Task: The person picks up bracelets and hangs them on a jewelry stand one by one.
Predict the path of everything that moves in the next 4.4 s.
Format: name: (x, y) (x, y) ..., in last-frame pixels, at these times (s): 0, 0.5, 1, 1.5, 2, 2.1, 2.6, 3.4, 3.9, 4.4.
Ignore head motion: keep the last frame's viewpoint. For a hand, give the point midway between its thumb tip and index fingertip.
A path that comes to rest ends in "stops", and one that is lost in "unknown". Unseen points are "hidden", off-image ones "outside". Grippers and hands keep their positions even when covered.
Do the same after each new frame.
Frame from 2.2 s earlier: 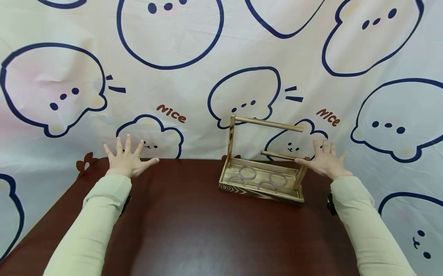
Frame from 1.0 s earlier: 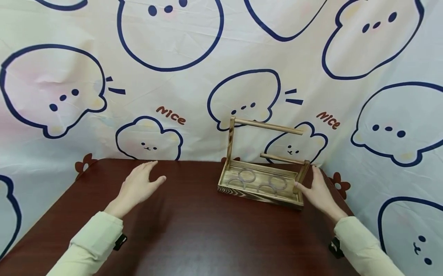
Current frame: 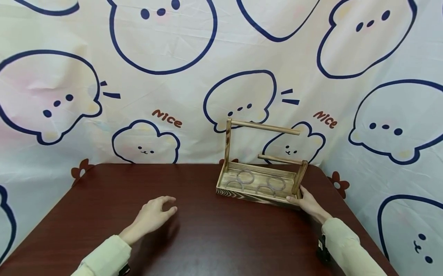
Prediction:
wooden jewelry stand: (260, 178) (260, 179) (258, 179) (254, 180) (254, 180) (254, 180) (254, 179) (240, 182) (231, 185) (225, 188)
left hand: (172, 203) (177, 206) (181, 208) (194, 198) (215, 180) (217, 180) (218, 180) (201, 187) unknown
right hand: (289, 189) (289, 189) (288, 189) (284, 190) (282, 188) (283, 188) (283, 189) (269, 190) (261, 193) (256, 195)

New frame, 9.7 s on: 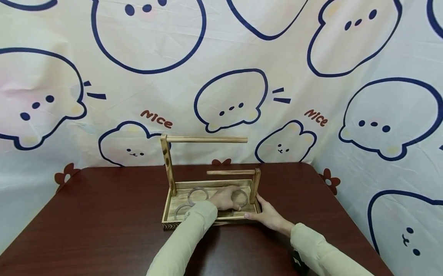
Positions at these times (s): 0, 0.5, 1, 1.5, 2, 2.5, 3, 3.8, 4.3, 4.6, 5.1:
translucent pale bangle bracelet: (239, 198) (240, 197) (237, 195) (231, 197) (226, 200) (218, 201) (207, 201) (195, 186) (198, 173) (202, 173) (204, 170)
left hand: (237, 198) (238, 196) (236, 191) (230, 195) (227, 200) (218, 199) (206, 199) (194, 184) (196, 172) (200, 171) (204, 169)

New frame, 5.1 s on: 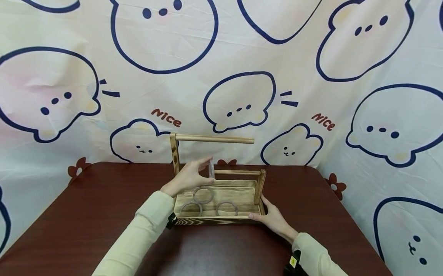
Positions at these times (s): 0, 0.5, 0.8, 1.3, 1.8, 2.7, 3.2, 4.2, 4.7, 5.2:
translucent pale bangle bracelet: (211, 169) (217, 169) (221, 169) (226, 169) (233, 169) (246, 171) (250, 175) stops
left hand: (211, 168) (216, 168) (220, 169) (225, 168) (232, 169) (244, 171) (248, 175) (244, 166) (221, 167) (218, 186)

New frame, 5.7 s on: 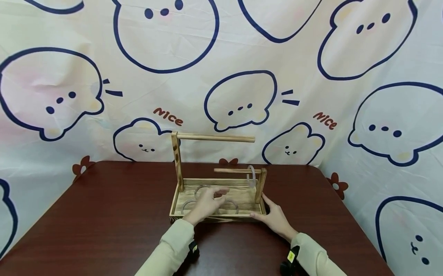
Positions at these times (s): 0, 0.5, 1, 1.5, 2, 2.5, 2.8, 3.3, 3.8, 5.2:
translucent pale bangle bracelet: (227, 208) (227, 208) (228, 206) (229, 204) (230, 202) (231, 202) (231, 202) (231, 200) (228, 195) (209, 190)
left hand: (224, 193) (224, 205) (225, 206) (227, 202) (229, 202) (231, 201) (230, 201) (230, 199) (228, 194) (210, 187)

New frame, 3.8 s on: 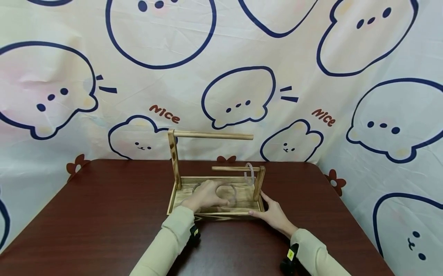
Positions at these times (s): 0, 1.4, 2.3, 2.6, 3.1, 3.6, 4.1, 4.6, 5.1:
translucent pale bangle bracelet: (226, 194) (206, 189) (199, 184) (199, 176) (208, 172) (219, 170) (226, 170) stops
left hand: (226, 193) (207, 186) (199, 181) (197, 175) (206, 170) (216, 170) (224, 169) stops

